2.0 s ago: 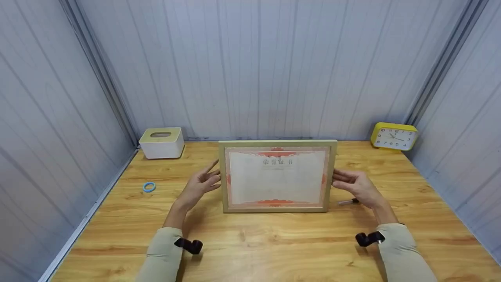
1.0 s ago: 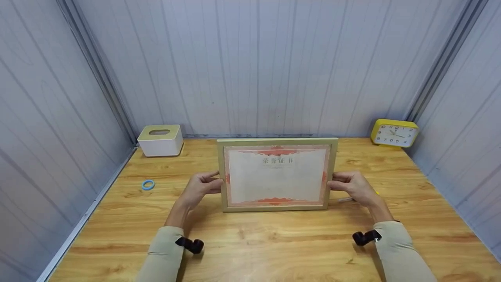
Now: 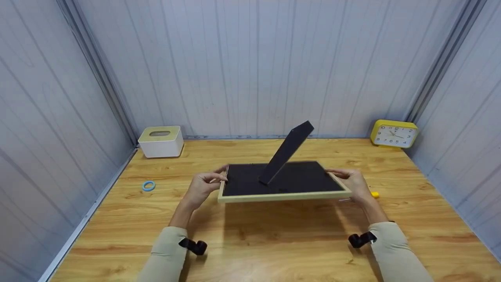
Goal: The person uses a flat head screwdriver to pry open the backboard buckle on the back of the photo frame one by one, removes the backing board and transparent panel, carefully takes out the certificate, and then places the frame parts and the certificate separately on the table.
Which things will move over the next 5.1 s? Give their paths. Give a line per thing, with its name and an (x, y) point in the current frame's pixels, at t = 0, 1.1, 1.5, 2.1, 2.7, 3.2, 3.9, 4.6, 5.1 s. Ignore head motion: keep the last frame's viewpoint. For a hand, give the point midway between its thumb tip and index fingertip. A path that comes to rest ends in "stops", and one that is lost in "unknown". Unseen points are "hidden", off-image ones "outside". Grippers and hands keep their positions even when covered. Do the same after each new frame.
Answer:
wooden photo frame with black backing: (279, 181) (275, 200) (274, 205) stops
yellow-handled screwdriver: (372, 195) (372, 195) (372, 195) (372, 195) (372, 195) (372, 195) (360, 200) (361, 195) (351, 188)
left hand: (223, 180) (224, 188) (228, 196) (229, 202) (227, 199) (224, 192) (226, 193) (226, 193) (227, 201)
right hand: (325, 171) (316, 184) (315, 192) (315, 196) (316, 193) (325, 189) (359, 190) (364, 192) (350, 185)

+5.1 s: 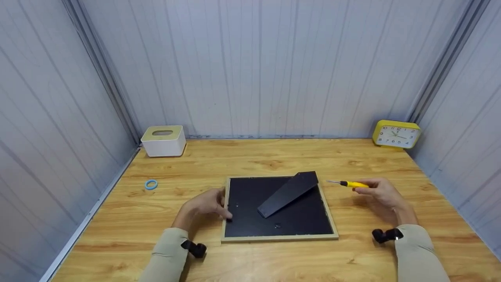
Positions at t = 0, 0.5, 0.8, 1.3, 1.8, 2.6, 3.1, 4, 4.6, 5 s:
wooden photo frame with black backing: (277, 207) (277, 207) (279, 207) (288, 207) (289, 209) (295, 209) stops
yellow-handled screwdriver: (350, 184) (320, 185) (304, 187) (293, 194) (273, 201) (271, 203) (271, 202) (263, 195) (254, 192) (263, 193)
left hand: (229, 200) (226, 204) (228, 205) (239, 207) (242, 209) stops
right hand: (352, 185) (324, 185) (309, 186) (297, 193) (275, 201) (271, 202) (270, 203) (258, 196) (248, 194) (258, 194)

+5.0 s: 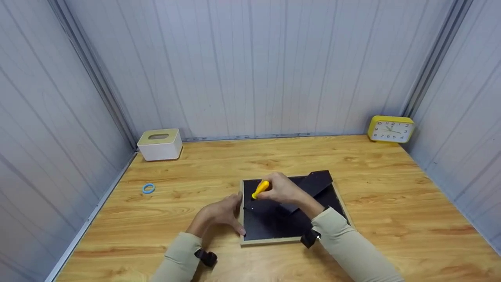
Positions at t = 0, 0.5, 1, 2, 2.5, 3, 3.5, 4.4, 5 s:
yellow-handled screwdriver: (257, 193) (262, 194) (254, 193) (252, 194) (280, 191) (312, 200) (317, 202) (332, 210) (338, 195)
right hand: (255, 194) (260, 195) (250, 195) (252, 198) (278, 191) (311, 200) (318, 202) (333, 210) (331, 203)

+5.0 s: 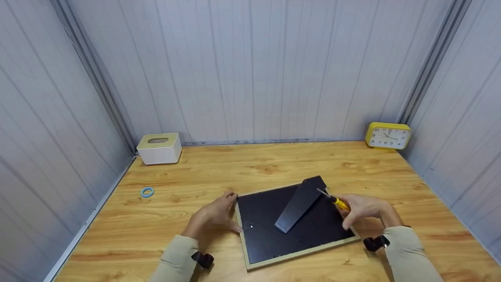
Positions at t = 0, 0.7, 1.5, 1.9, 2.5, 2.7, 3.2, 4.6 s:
wooden photo frame with black backing: (294, 222) (288, 219) (276, 218) (275, 223) (280, 225) (281, 225) (279, 223) (278, 221)
yellow-handled screwdriver: (336, 201) (333, 196) (328, 190) (320, 192) (315, 189) (315, 188) (310, 202) (307, 190)
left hand: (237, 210) (234, 217) (222, 217) (228, 214) (233, 240) (237, 235) (241, 229) (238, 229)
right hand: (329, 209) (331, 213) (322, 206) (317, 203) (312, 203) (313, 207) (311, 214) (306, 191)

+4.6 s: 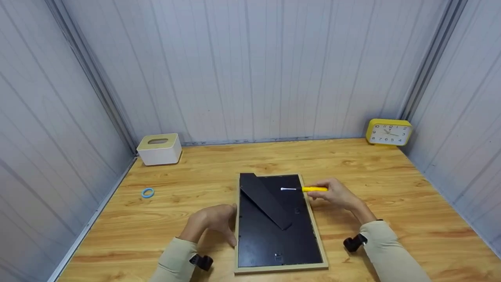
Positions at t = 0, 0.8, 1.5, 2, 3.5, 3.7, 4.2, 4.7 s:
yellow-handled screwdriver: (305, 189) (286, 193) (264, 207) (261, 223) (252, 221) (250, 219) (243, 216) (237, 215)
right hand: (305, 190) (287, 194) (264, 209) (262, 223) (250, 223) (246, 222) (241, 223) (237, 221)

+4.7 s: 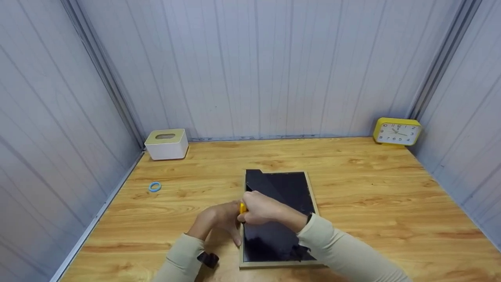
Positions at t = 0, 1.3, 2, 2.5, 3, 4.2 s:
yellow-handled screwdriver: (243, 211) (268, 209) (267, 208) (264, 202) (267, 202) (254, 198)
left hand: (244, 231) (243, 220) stops
right hand: (242, 216) (269, 210) (267, 211) (261, 204) (265, 203) (252, 202)

